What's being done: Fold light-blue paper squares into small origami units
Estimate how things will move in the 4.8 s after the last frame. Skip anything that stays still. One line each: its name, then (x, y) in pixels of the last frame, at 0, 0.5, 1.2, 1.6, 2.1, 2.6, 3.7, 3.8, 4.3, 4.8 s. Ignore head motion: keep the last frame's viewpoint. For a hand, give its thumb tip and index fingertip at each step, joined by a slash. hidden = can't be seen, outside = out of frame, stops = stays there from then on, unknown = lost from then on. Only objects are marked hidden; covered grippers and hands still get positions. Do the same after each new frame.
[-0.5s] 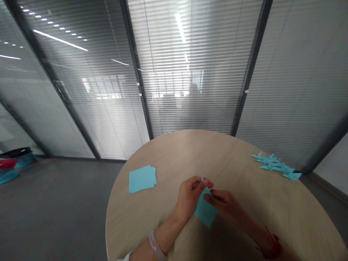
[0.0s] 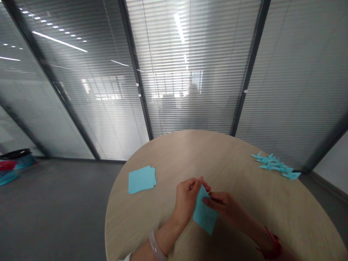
light-blue partly folded paper square: (205, 210) (201, 206) (202, 204) (203, 204) (204, 203) (204, 203) (203, 201) (202, 198) (202, 195) (200, 193)
left hand: (203, 176)/(208, 187) (197, 171)/(201, 182) (207, 179)/(207, 189) (207, 181)/(208, 190) (210, 186)/(208, 193) (209, 186)/(209, 191) (208, 184)/(209, 190) (207, 182)/(208, 188) (209, 184)/(208, 188) (206, 181)/(206, 186)
right hand: (203, 199)/(213, 211) (201, 203)/(214, 213) (203, 199)/(214, 210) (204, 196)/(212, 209) (206, 193)/(213, 208) (206, 194)/(213, 209) (205, 196)/(208, 210) (206, 195)/(208, 209) (207, 193)/(205, 205) (207, 193)/(206, 209)

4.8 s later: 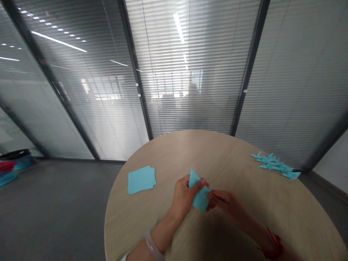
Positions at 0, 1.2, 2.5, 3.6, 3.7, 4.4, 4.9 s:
left hand: (206, 181)/(206, 186) (207, 184)/(209, 190) (208, 185)/(210, 193) (208, 184)/(210, 193) (208, 184)/(210, 194) (208, 185)/(210, 194) (211, 192)/(212, 199)
right hand: (207, 193)/(206, 209) (205, 207)/(203, 219) (204, 208)/(202, 220) (204, 209)/(202, 222) (204, 208)/(203, 222) (204, 209)/(203, 221) (206, 211)/(202, 223)

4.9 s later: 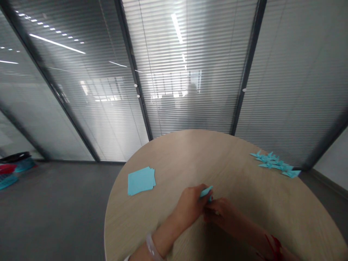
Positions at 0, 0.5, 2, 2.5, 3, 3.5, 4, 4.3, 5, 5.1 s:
light-blue partly folded paper square: (206, 193) (200, 188) (202, 196) (209, 181) (207, 189) (204, 188) (204, 178) (213, 184) (209, 195) (207, 192)
left hand: (211, 192)/(212, 199) (204, 183)/(208, 191) (205, 180)/(206, 189) (211, 194)/(204, 170) (203, 179)/(199, 190) (199, 175)/(196, 185) (197, 174)/(197, 178) (210, 194)/(204, 178) (207, 187)/(205, 191) (206, 186)/(205, 189)
right hand: (206, 211)/(202, 223) (205, 195)/(205, 210) (207, 190)/(208, 199) (214, 180)/(213, 189) (213, 181)/(213, 181) (214, 186)/(213, 180) (216, 180)/(217, 176) (224, 174)/(223, 172) (212, 184)/(214, 174) (213, 183)/(213, 180)

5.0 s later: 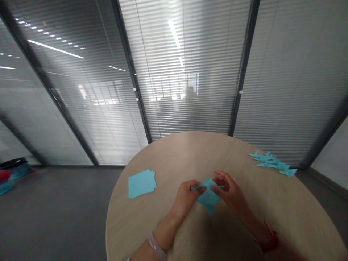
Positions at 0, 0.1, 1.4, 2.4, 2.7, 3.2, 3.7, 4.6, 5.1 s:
light-blue partly folded paper square: (209, 196) (208, 193) (199, 191) (197, 189) (203, 191) (205, 197) (205, 200) (206, 205) (206, 204)
left hand: (207, 188)/(205, 192) (206, 187)/(205, 190) (198, 177)/(202, 187) (202, 181)/(202, 185) (205, 182)/(207, 184) (208, 182)/(210, 186) (206, 180)/(208, 186) (210, 188)/(208, 190) (208, 186)/(207, 189)
right hand: (212, 185)/(214, 175) (212, 184)/(213, 181) (213, 192)/(203, 191) (208, 196)/(202, 191) (209, 187)/(208, 194) (207, 193)/(212, 203) (207, 196)/(214, 206) (206, 198)/(213, 211) (207, 197)/(216, 209)

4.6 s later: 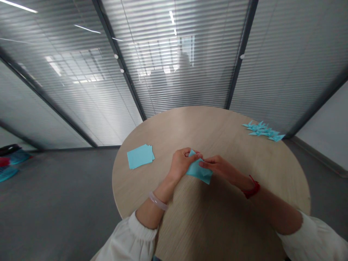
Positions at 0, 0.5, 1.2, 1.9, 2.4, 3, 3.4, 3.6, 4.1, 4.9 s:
light-blue partly folded paper square: (199, 169) (199, 168) (195, 161) (204, 163) (195, 152) (195, 151) (198, 152) (200, 151) (200, 153) (202, 155)
left hand: (203, 155)/(201, 157) (201, 153)/(200, 156) (198, 151)/(195, 150) (201, 156)/(199, 156) (195, 148)/(194, 154) (194, 148)/(195, 152) (200, 155)/(201, 152) (202, 157)/(204, 154) (205, 157)/(207, 157) (206, 162)/(207, 161)
right hand: (199, 163)/(205, 173) (200, 162)/(208, 171) (202, 158)/(209, 168) (207, 152)/(208, 158) (206, 157)/(198, 152) (203, 160)/(201, 158) (204, 159)/(204, 159) (204, 157)/(206, 158) (204, 156)/(208, 154) (203, 158)/(205, 151)

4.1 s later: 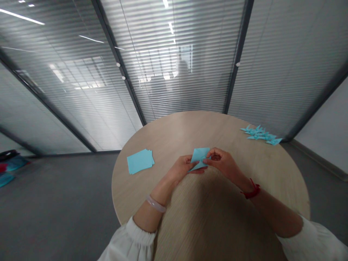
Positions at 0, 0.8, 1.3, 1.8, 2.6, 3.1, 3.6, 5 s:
light-blue partly folded paper square: (200, 157) (201, 159) (201, 160) (207, 154) (210, 151) (207, 152) (206, 153) (201, 156)
left hand: (204, 161)/(206, 162) (206, 166)/(207, 165) (206, 164)/(207, 168) (205, 163)/(201, 156) (200, 156)/(198, 156) (192, 150)/(188, 146) (190, 148)/(189, 148) (203, 157)/(201, 163)
right hand: (203, 161)/(207, 158) (203, 162)/(204, 155) (202, 163)/(206, 162) (208, 154)/(212, 158) (211, 150)/(214, 154) (208, 152)/(212, 155) (207, 154)/(210, 156) (204, 158)/(205, 159)

